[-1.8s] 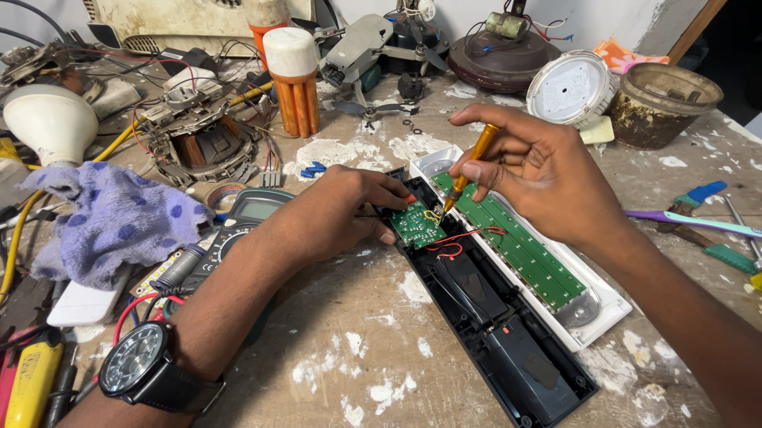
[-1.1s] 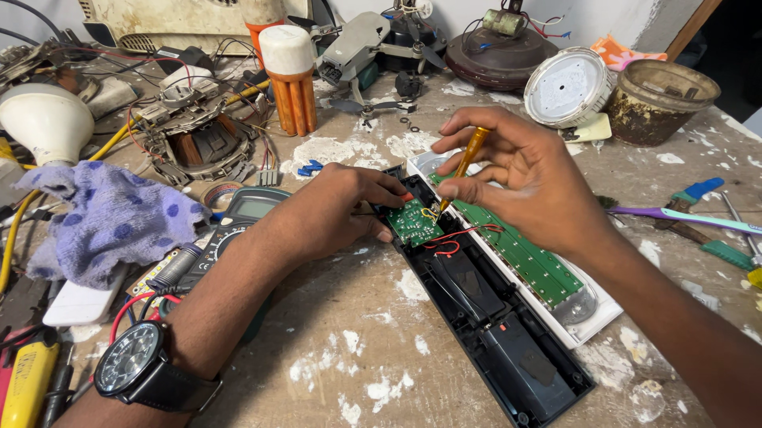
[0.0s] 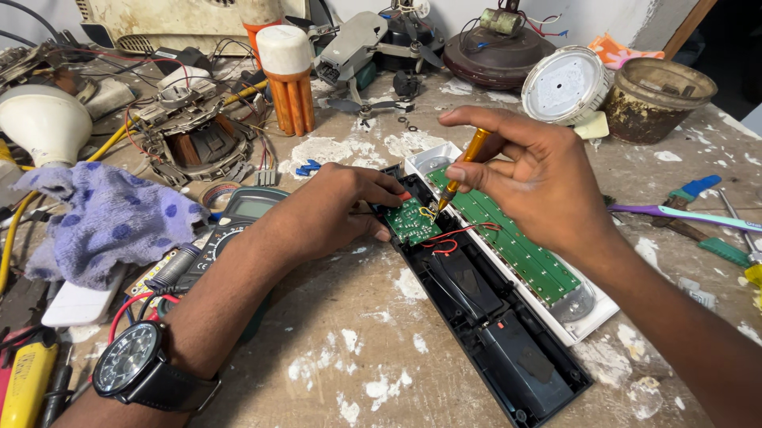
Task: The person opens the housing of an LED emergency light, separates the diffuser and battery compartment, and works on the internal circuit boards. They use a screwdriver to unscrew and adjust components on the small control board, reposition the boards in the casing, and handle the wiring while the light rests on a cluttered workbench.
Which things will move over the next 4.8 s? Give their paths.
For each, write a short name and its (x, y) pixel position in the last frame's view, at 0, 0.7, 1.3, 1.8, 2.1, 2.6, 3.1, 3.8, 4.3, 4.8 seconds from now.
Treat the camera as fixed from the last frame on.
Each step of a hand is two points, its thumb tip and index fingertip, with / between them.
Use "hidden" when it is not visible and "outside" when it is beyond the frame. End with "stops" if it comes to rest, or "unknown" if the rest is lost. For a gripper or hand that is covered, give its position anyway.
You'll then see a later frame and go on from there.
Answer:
gold precision screwdriver: (462, 169) (462, 168) (458, 167) (463, 165) (462, 165) (463, 164) (462, 164) (484, 128) (470, 180) (466, 188)
right hand: (454, 177)/(443, 119) (462, 178)/(444, 114) (449, 184)/(436, 125) (456, 179)/(443, 119) (453, 175)/(440, 115) (454, 175)/(442, 112) (455, 174)/(441, 122) (465, 169)/(438, 140) (442, 227)/(441, 210) (442, 232)/(435, 210)

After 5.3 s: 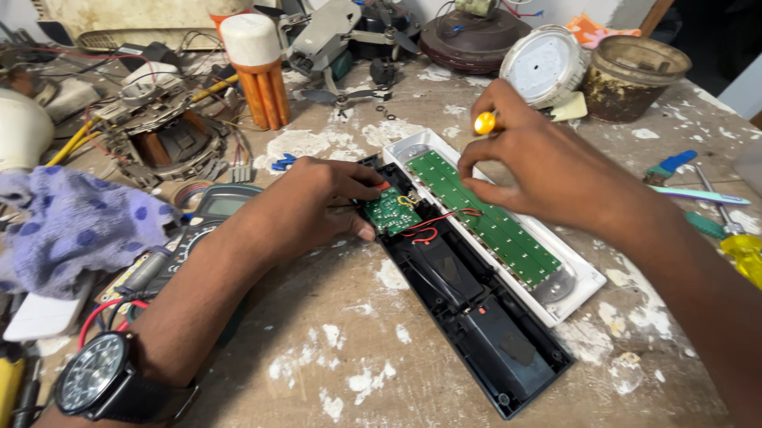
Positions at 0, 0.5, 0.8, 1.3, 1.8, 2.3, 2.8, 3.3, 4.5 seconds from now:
gold precision screwdriver: (486, 124) (616, 100) (671, 153) (658, 194) (643, 144) (549, 151) (405, 118) (401, 134) (404, 135)
left hand: (370, 237)/(384, 192) (375, 247)/(376, 191) (369, 246)/(370, 188) (360, 247)/(360, 190) (373, 246)/(372, 193) (376, 237)/(382, 185) (360, 223)/(379, 183) (360, 222)/(367, 200) (363, 223)/(368, 202)
right hand: (467, 190)/(467, 175) (599, 205)/(594, 185) (683, 245)/(673, 226) (686, 277)/(673, 262) (644, 213)/(636, 194) (548, 160)/(524, 112) (390, 126)/(390, 112) (388, 138)/(402, 117) (386, 142)/(407, 116)

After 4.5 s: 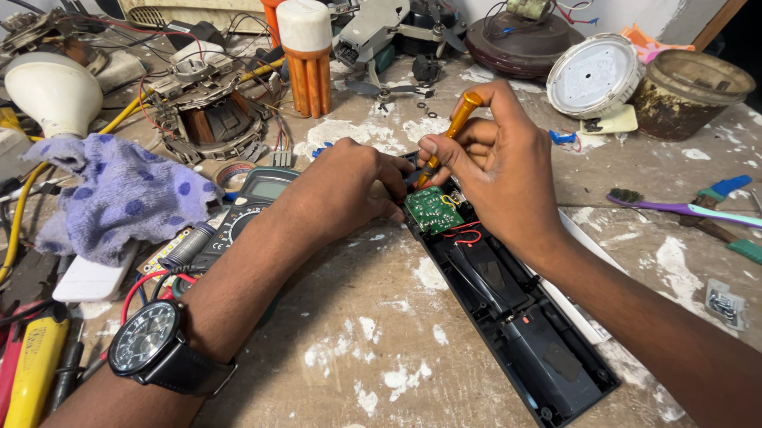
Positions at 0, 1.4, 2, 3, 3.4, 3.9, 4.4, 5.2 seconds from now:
gold precision screwdriver: (450, 133) (432, 139) (434, 138) (426, 142) (430, 137) (424, 141) (430, 144) (427, 146)
right hand: (430, 139)/(455, 114) (421, 147)/(425, 96) (418, 152)/(419, 98) (426, 164)/(408, 107) (410, 162)/(411, 105) (407, 174)/(407, 114) (427, 161)/(414, 106) (403, 174)/(401, 116)

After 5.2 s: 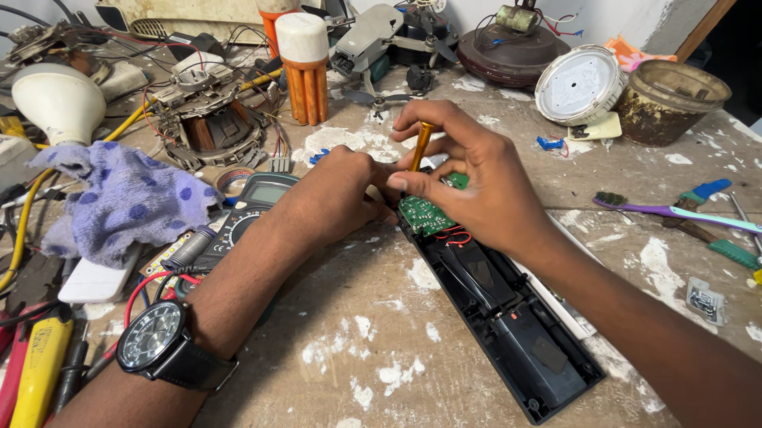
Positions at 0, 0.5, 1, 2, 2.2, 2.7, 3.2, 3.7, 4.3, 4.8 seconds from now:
gold precision screwdriver: (419, 152) (424, 148) (430, 145) (423, 145) (425, 145) (423, 147) (416, 151) (415, 151) (426, 145) (469, 106)
right hand: (397, 179)/(395, 123) (419, 165)/(406, 112) (417, 160)/(411, 113) (413, 161)/(400, 109) (402, 172)/(408, 115) (409, 176)/(406, 115) (402, 174)/(394, 121) (394, 175)/(389, 128) (411, 161)/(403, 106) (451, 121)/(433, 82)

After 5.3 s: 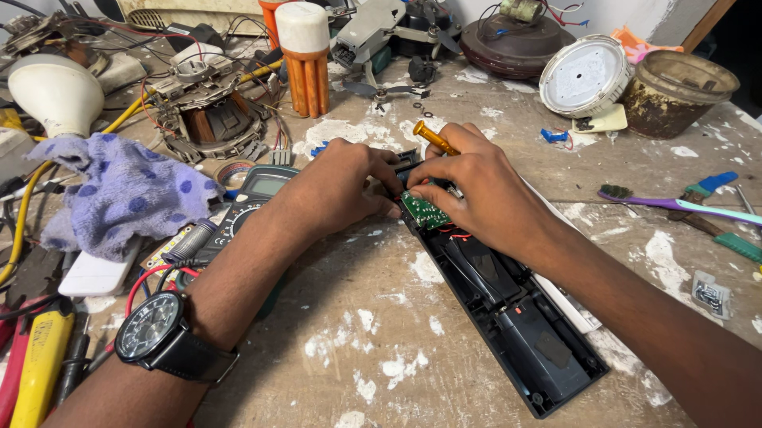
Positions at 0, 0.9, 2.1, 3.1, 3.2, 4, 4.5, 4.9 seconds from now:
gold precision screwdriver: (438, 143) (427, 143) (607, 119) (687, 211) (681, 191) (480, 144) (454, 185) (447, 201)
left hand: (394, 216)/(400, 193) (395, 215)/(399, 192) (404, 237)/(393, 186) (394, 235)/(384, 187) (397, 235)/(385, 188) (412, 239)/(399, 185) (402, 198)/(402, 189) (402, 228)/(403, 195)
right hand: (415, 199)/(412, 183) (411, 196)/(417, 187) (614, 180)/(611, 175) (685, 279)/(687, 272) (657, 261)/(660, 244) (467, 212)/(455, 184) (447, 236)/(444, 210) (448, 241)/(441, 225)

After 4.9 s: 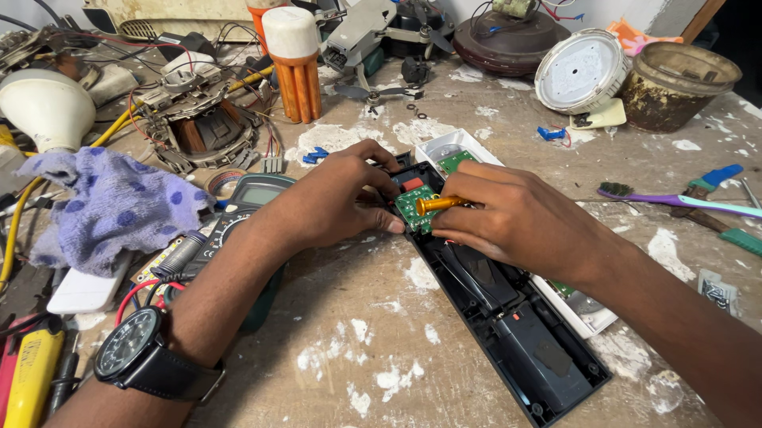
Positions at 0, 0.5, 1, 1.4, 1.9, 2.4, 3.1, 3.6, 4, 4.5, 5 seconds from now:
gold precision screwdriver: (443, 203) (450, 194) (449, 197) (448, 200) (450, 190) (452, 194) (460, 185) (462, 186) (470, 176) (508, 159) (504, 157)
small green control board: (417, 208) (417, 210) (417, 209) (417, 207) (419, 208) (422, 210) (426, 209) (426, 203) (431, 199) (439, 187) (448, 182)
left hand: (399, 232)/(398, 198) (397, 228)/(401, 192) (399, 221)/(401, 194) (398, 219)/(400, 196) (403, 217)/(402, 194) (400, 222)/(402, 195) (406, 217)/(400, 193) (420, 222)/(400, 194) (429, 222)/(404, 178) (428, 191)/(400, 190) (434, 200)/(425, 166)
right hand: (445, 245)/(437, 228) (445, 241)/(440, 222) (446, 241)/(441, 222) (445, 242)/(451, 223) (449, 239)/(446, 219) (451, 240)/(450, 220) (458, 235)/(458, 214) (459, 227)/(458, 212) (461, 226)/(460, 206) (482, 205)/(474, 193) (482, 183)/(470, 176)

